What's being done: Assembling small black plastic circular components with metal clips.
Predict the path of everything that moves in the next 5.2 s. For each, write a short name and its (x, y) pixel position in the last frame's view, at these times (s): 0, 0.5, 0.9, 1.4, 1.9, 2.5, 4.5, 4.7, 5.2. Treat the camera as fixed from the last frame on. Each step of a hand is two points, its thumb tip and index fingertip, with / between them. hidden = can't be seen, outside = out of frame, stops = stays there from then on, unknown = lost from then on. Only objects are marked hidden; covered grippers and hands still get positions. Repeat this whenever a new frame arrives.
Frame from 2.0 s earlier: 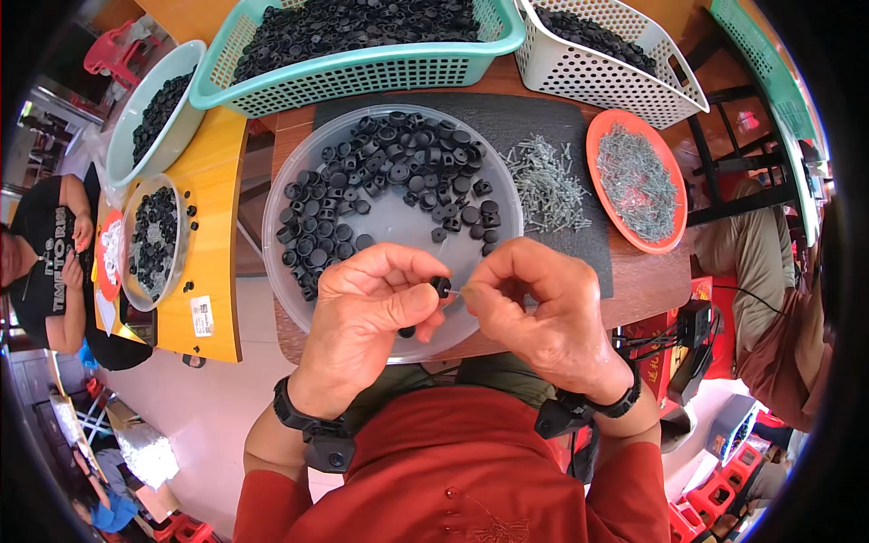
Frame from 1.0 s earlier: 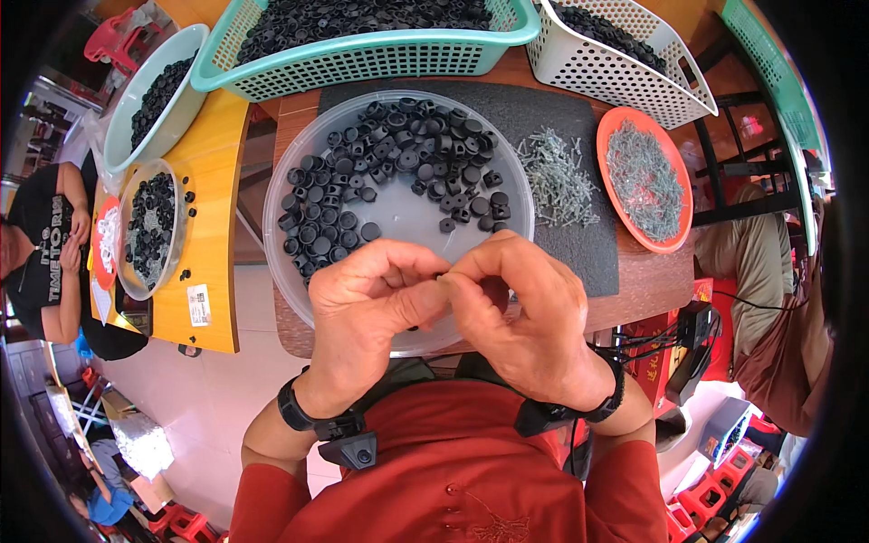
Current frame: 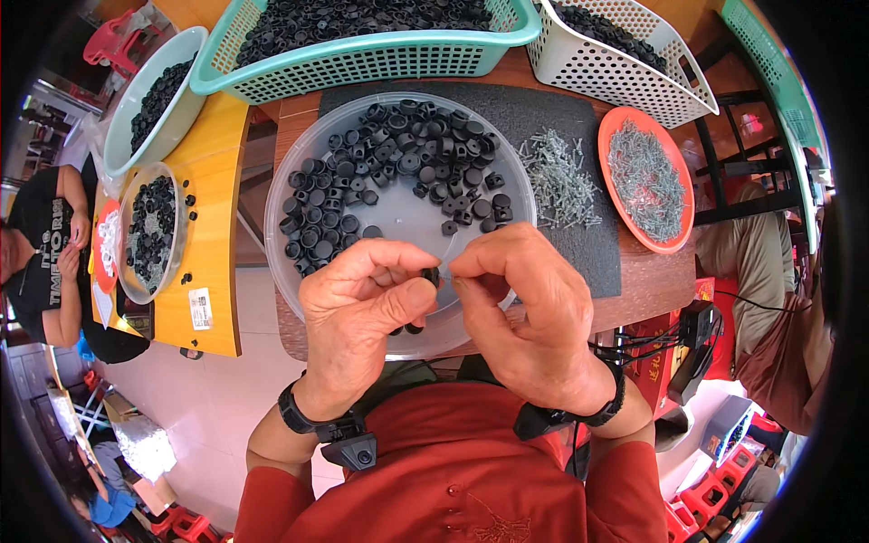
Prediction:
black plastic cap: (430, 277) (434, 279) (376, 246) (380, 254) (410, 275) hidden hidden hidden (470, 245)
black plastic socket cap: hidden hidden hidden hidden (426, 272) (424, 248) (530, 235) (538, 234) (531, 241)
thin metal pin: (445, 278) (416, 259) (392, 243) (395, 253) hidden hidden hidden hidden hidden
left hand: (431, 287)/(426, 260) (437, 286)/(429, 263) (370, 251)/(370, 232) (372, 259)/(374, 240) (390, 263)/(391, 247) (410, 262)/(401, 248) (484, 257)/(477, 234) (481, 255)/(491, 230) (468, 255)/(462, 240)
right hand: (471, 278)/(470, 269) (461, 280)/(452, 271) (482, 233)/(475, 207) (435, 279)/(426, 270) (440, 285)/(437, 265) (438, 267)/(441, 244) (528, 254)/(544, 227) (533, 253)/(549, 226) (527, 261)/(543, 234)

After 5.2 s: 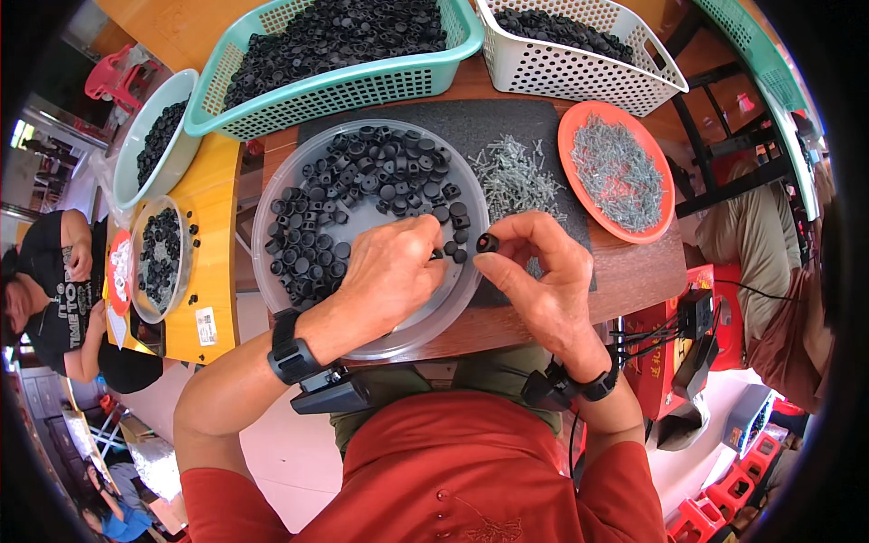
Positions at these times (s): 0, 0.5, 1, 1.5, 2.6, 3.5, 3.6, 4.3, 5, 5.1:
black plastic cap: (436, 254) (414, 279) (410, 287) (404, 280) (398, 282) (392, 281) (391, 281) (394, 281) (397, 289) (398, 288)
black plastic socket cap: (486, 243) (443, 265) (427, 278) (419, 275) (420, 278) (420, 274) (420, 274) (421, 275) (405, 284) (405, 282)
left hand: (436, 263)/(427, 249) (421, 297)/(416, 275) (407, 303)/(407, 281) (407, 297)/(405, 270) (399, 301)/(393, 272) (398, 293)/(391, 270) (399, 292)/(392, 271) (402, 296)/(392, 270) (402, 312)/(395, 266) (404, 312)/(397, 266)
right hand: (485, 262)/(497, 235) (449, 286)/(453, 257) (433, 297)/(432, 266) (423, 294)/(426, 265) (428, 296)/(421, 256) (424, 289)/(417, 253) (424, 289)/(418, 253) (428, 287)/(414, 255) (421, 285)/(412, 275) (420, 284)/(410, 274)

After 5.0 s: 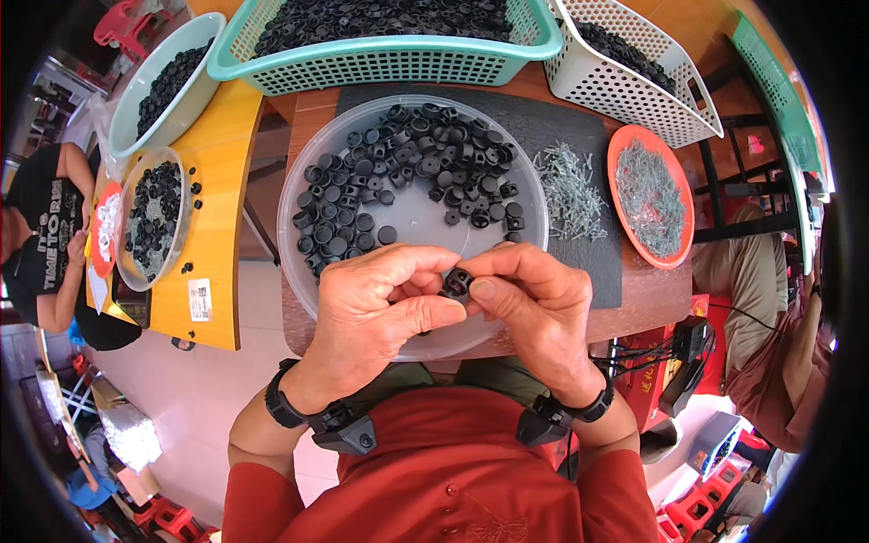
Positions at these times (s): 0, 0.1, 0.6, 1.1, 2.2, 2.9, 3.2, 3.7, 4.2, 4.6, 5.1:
black plastic cap: (451, 286) (451, 286) (461, 282) (463, 272) (454, 280) (447, 285) (456, 297) (653, 86) hidden hidden hidden
black plastic socket cap: (460, 282) (460, 280) (468, 278) (469, 268) (461, 279) (453, 285) (461, 298) (656, 87) hidden hidden hidden
left hand: (453, 312)/(451, 262) (454, 312)/(452, 262) (472, 306)/(466, 269) (472, 291)/(467, 268) (469, 306)/(445, 276) (459, 303)/(433, 288) (466, 304)/(448, 296) (428, 256)/(420, 240) (446, 229)/(440, 213) (486, 292)/(489, 274) (481, 272)/(478, 260)
right hand: (477, 286)/(469, 274) (475, 284)/(468, 272) (485, 275)/(478, 266) (486, 262)/(477, 259) (474, 275)/(468, 272) (470, 311)/(467, 276) (456, 314)/(467, 282) (646, 95)/(653, 84) (626, 130)/(630, 113) (507, 281)/(513, 267) (495, 286)/(502, 268)

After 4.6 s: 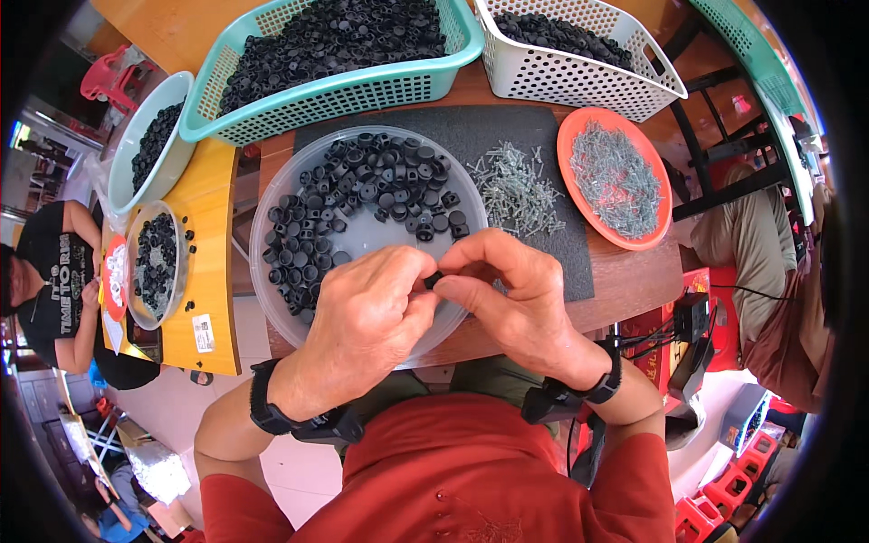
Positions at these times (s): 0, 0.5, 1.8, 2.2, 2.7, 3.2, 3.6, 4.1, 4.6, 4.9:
black plastic cap: (433, 280) (423, 286) (405, 289) (420, 302) (412, 305) (411, 313) (380, 291) (367, 280) (361, 284) (360, 287)
thin metal pin: hidden hidden hidden (448, 307) (422, 309) (406, 300) (394, 293) (382, 280) (374, 284) (373, 287)
black plastic socket cap: hidden hidden hidden hidden hidden hidden (425, 236) (416, 256) (390, 275) (392, 287)
left hand: (429, 299)/(424, 283) (414, 282)/(417, 271) (397, 286)/(403, 280) (410, 303)/(419, 289) (411, 313)/(413, 294) (410, 315)/(413, 300) (378, 292)/(378, 281) (365, 282)/(369, 271) (360, 291)/(358, 274) (346, 291)/(356, 276)
right hand: (449, 287)/(450, 273) (435, 293)/(436, 276) (502, 279)/(505, 272) (475, 313)/(471, 300) (450, 314)/(443, 305) (439, 324)/(437, 308) (448, 241)/(443, 233) (433, 267)/(427, 253) (400, 291)/(401, 270) (398, 304)/(392, 279)

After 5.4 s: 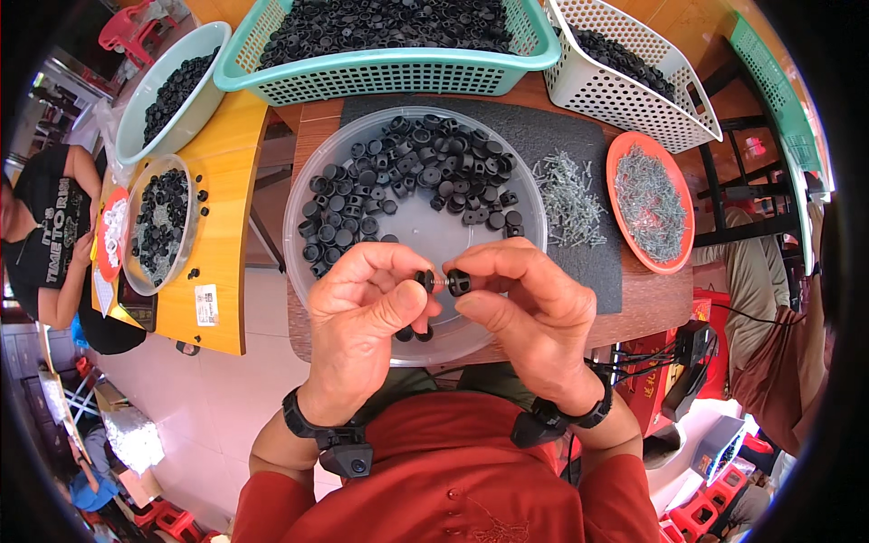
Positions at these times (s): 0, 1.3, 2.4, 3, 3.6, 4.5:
black plastic cap: (425, 281) (446, 290) (451, 288) stops
left hand: (417, 290)/(417, 266) (450, 307)/(438, 273) (458, 311)/(449, 263) (463, 318)/(450, 269) (461, 317)/(453, 272) (469, 316)/(442, 282)
right hand: (468, 302)/(466, 268) (468, 302)/(464, 268) (473, 293)/(475, 268) (470, 290)/(470, 272) (472, 291)/(472, 279) (470, 297)/(472, 284)

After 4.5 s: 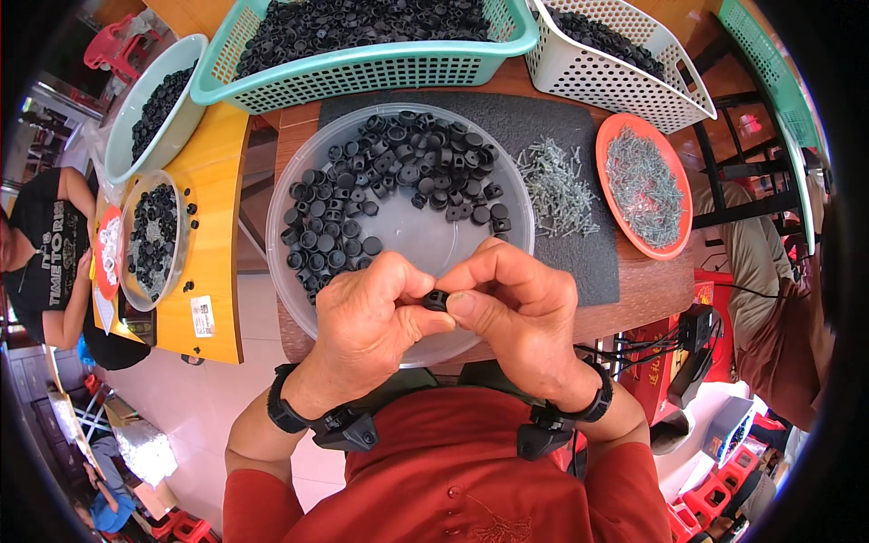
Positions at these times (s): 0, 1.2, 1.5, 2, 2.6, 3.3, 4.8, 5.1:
black plastic cap: hidden (460, 220) (452, 242) (438, 275) (443, 278) (449, 281) (426, 300) (428, 300)
thin metal pin: hidden hidden hidden hidden hidden (458, 279) (441, 292) (442, 292)
left hand: (450, 321)/(420, 289) (438, 239)/(450, 217) (427, 266)/(436, 252) (425, 284)/(435, 268) (426, 298)/(434, 290) (452, 296)/(453, 271) (429, 314)/(427, 286) (432, 314)/(427, 288)
right hand: (450, 302)/(450, 290) (631, 44)/(643, 28) (605, 181)/(608, 170) (552, 251)/(554, 249) (544, 248)/(551, 248) (471, 292)/(477, 274) (458, 309)/(460, 290) (456, 309)/(462, 289)

